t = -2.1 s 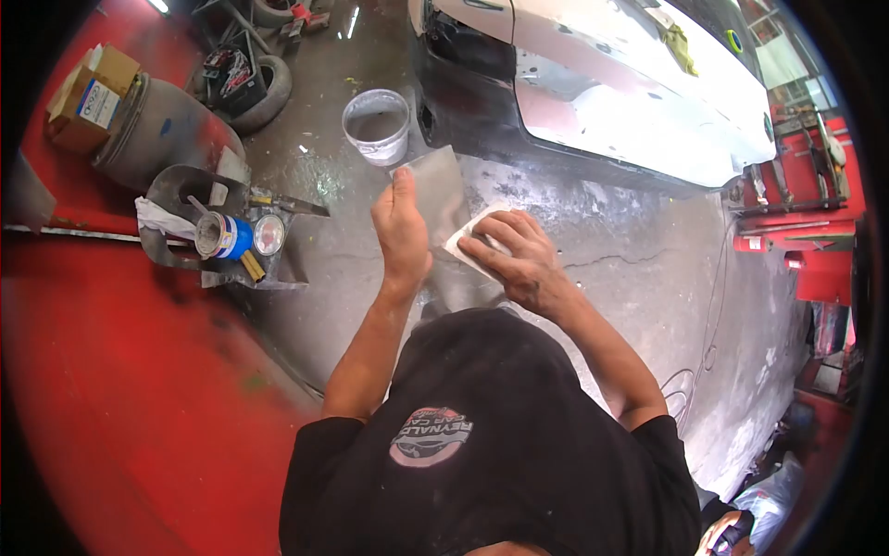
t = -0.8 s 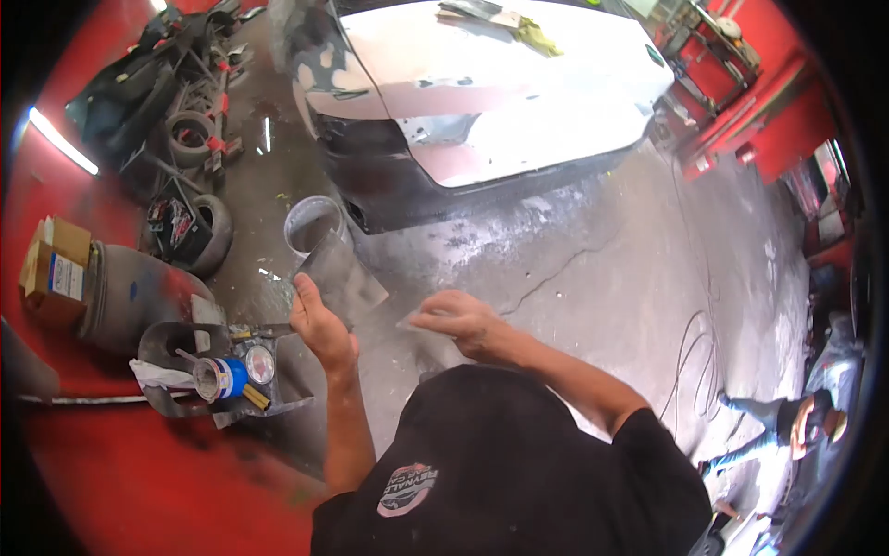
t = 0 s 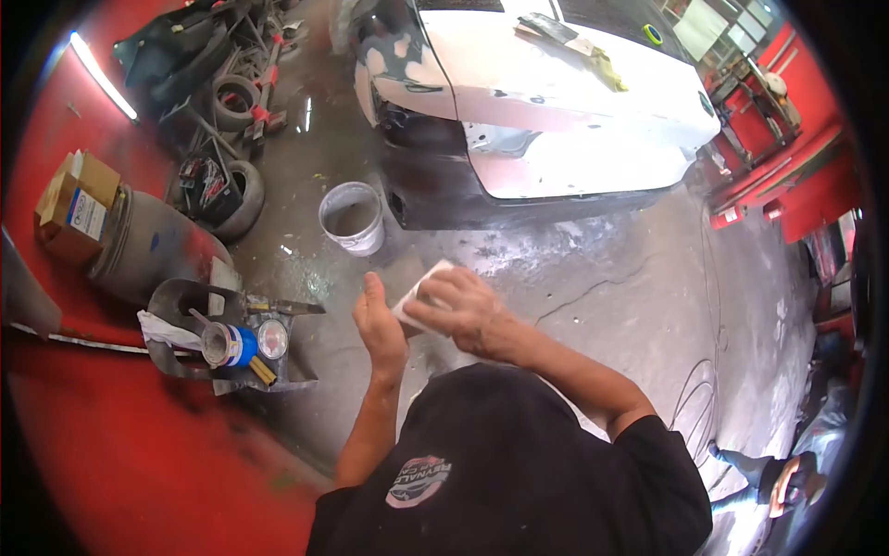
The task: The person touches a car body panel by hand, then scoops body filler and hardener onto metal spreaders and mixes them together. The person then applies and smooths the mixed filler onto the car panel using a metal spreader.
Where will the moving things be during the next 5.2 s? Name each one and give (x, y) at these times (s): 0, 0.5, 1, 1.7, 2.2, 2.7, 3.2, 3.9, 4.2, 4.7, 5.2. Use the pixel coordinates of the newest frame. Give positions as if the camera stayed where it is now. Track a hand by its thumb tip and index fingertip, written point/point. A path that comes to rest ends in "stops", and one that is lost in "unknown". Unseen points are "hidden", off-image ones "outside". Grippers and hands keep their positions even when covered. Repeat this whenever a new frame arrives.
metal spreader: (400, 285) (313, 278) (275, 207) (229, 151) (192, 114) (207, 91) (236, 58) (262, 36) (268, 34) (268, 32) (285, 20)
metal spreader: (424, 295) (371, 282) (307, 185) (235, 114) (220, 103) (220, 95) (241, 47) (252, 46) (244, 29) (262, 27) (268, 51)
left hand: (363, 273)/(397, 289) (273, 278)/(296, 265) (249, 210)/(265, 205) (209, 151)/(221, 148) (178, 111)/(190, 110) (193, 85)/(205, 88) (231, 53)/(241, 55) (259, 26)/(266, 33) (268, 25)/(273, 29) (271, 20)/(277, 26) (282, 10)/(290, 16)
right hand: (442, 317)/(411, 301) (392, 290)/(357, 276) (327, 185)/(300, 175) (252, 122)/(234, 110) (222, 111)/(215, 101) (220, 105)/(213, 94) (238, 56)/(234, 44) (244, 56)/(248, 43) (238, 38)/(242, 25) (255, 36)/(263, 23) (262, 59)/(269, 46)

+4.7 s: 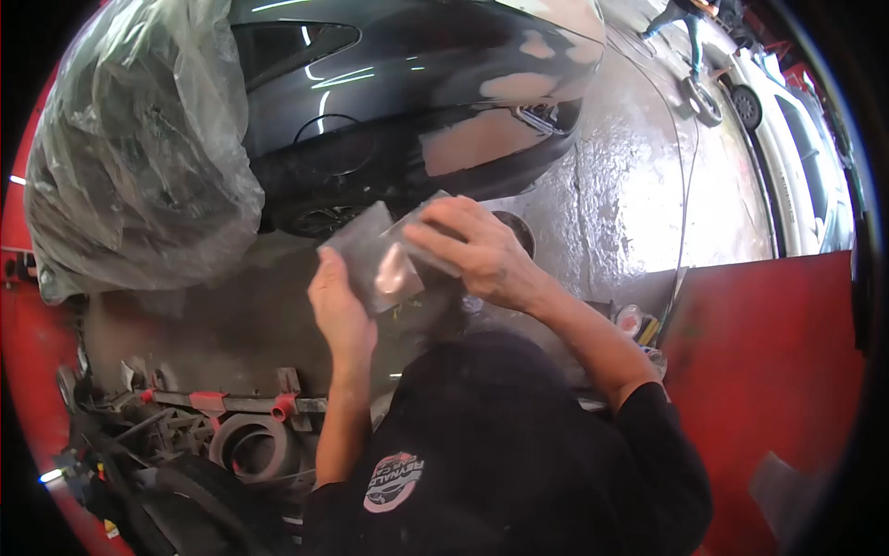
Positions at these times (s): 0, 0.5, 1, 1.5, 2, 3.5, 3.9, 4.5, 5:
metal spreader: (372, 257) (380, 191) (435, 192) (428, 199) (419, 204) (451, 239) (448, 238) stops
metal spreader: (424, 236) (471, 239) (499, 217) (475, 231) (457, 215) (471, 236) (465, 254) (471, 246) (456, 251)
left hand: (323, 251)/(352, 237) (331, 194)/(359, 180) (396, 184)/(411, 172) (389, 195)/(415, 192) (396, 191)/(414, 187) (438, 229)/(448, 230) (433, 230)/(444, 230) stops
right hand: (445, 260)/(413, 229) (491, 253)/(464, 232) (516, 225)/(483, 208) (493, 250)/(468, 230) (464, 238)/(443, 208) (474, 247)/(467, 234) (471, 265)/(459, 252) (473, 256)/(465, 245) (463, 263)/(452, 250)

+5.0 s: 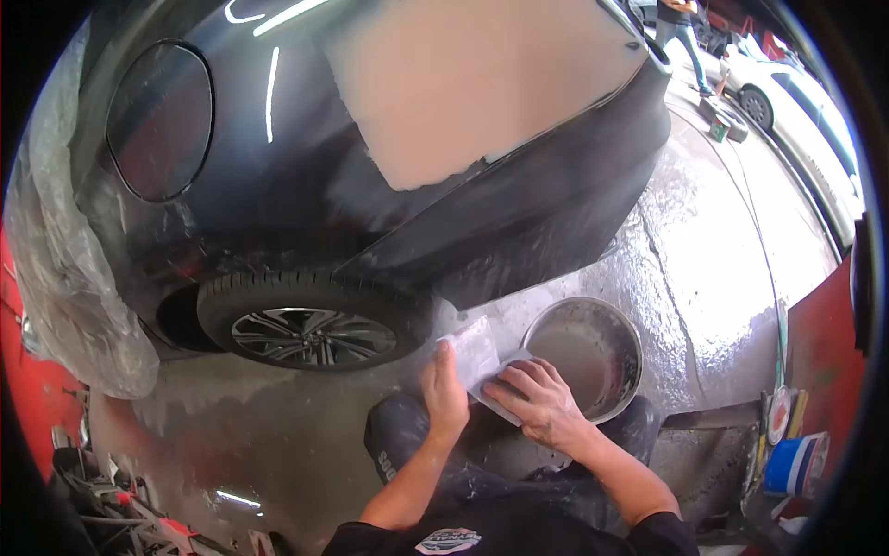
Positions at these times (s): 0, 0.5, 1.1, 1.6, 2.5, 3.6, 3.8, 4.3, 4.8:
metal spreader: (472, 353) (466, 350) (453, 357) (417, 349) (473, 394) (478, 398) stops
metal spreader: (503, 388) (498, 391) (521, 379) (537, 333) outside (441, 17) outside (442, 1) (458, 47)
left hand: (441, 344)/(461, 340) (444, 340)/(465, 331) (429, 336)/(444, 331) (387, 338)/(400, 325) (456, 375)/(465, 373) (460, 378)/(470, 375) (467, 380)/(474, 378) stops
right hand: (521, 413)/(491, 388) (512, 414)/(478, 393) (527, 408)/(504, 392) (552, 367)/(520, 341) (502, 12)/outside (488, 25)/outside outside (493, 10)/outside (494, 71)/(455, 32)

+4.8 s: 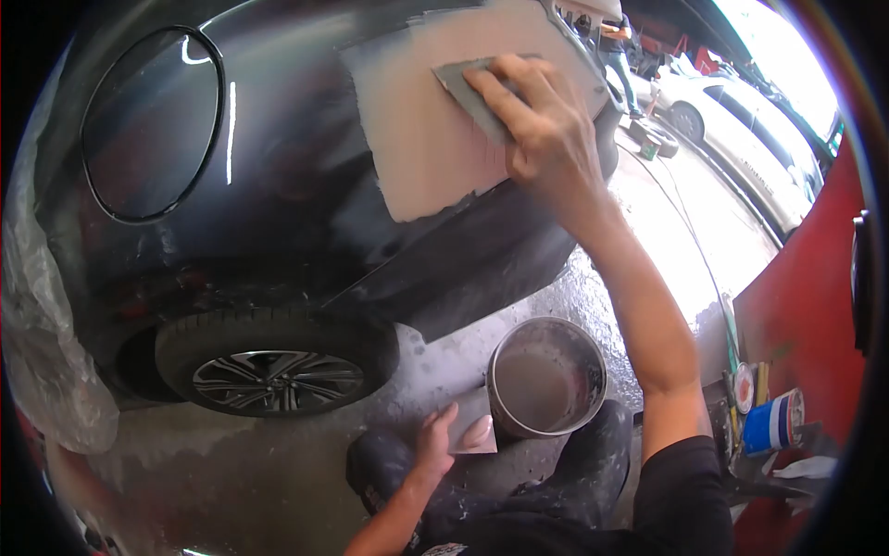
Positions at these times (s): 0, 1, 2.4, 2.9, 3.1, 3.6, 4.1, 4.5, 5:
metal spreader: (469, 423) (472, 429) (473, 433) (466, 431) (466, 433) (470, 434) (472, 432) (470, 431) (449, 392)
metal spreader: (476, 93) (471, 28) (460, 43) (477, 156) (484, 199) (519, 77) (507, 92) (511, 184) (549, 279)
left hand: (451, 405)/(458, 403) (454, 411)/(460, 408) (455, 414)/(462, 412) (448, 415)/(454, 413) (448, 417)/(455, 415) (452, 418)/(458, 415) (455, 414)/(462, 413) (455, 415)/(460, 414) (419, 386)/(431, 373)
right hand: (504, 118)/(477, 79) (515, 44)/(478, 9) (498, 62)/(466, 23) (482, 181)/(465, 144) (485, 223)/(473, 190) (555, 98)/(530, 59) (529, 115)/(503, 80) (512, 208)/(503, 180) (557, 302)/(544, 272)

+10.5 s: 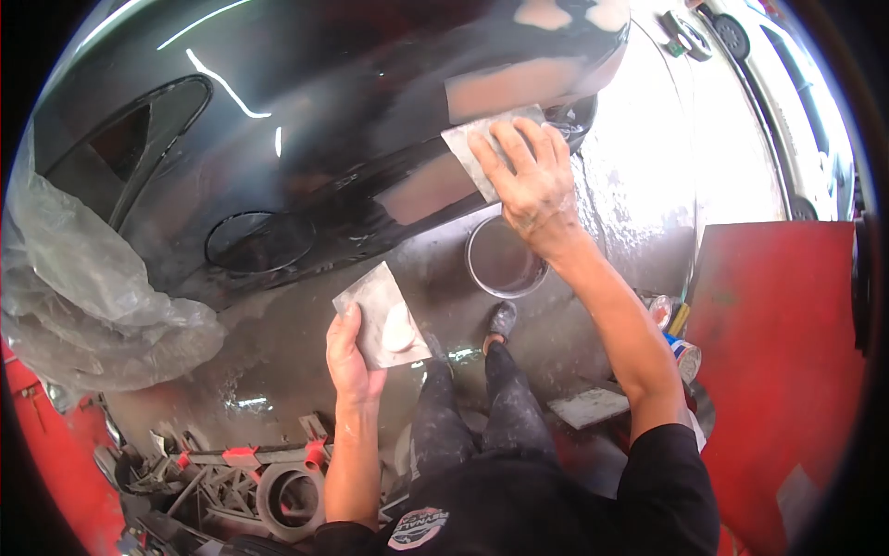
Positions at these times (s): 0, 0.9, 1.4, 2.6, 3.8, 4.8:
metal spreader: (383, 317) (381, 324) hidden (380, 340) (395, 334) hidden
metal spreader: (490, 150) (474, 170) (436, 119) (425, 130) (480, 141) (517, 113)
right hand: (498, 171)/(481, 138) (484, 188)/(465, 156) (446, 145)/(423, 108) (436, 156)/(411, 120) (490, 162)/(465, 129) (527, 133)/(506, 99)

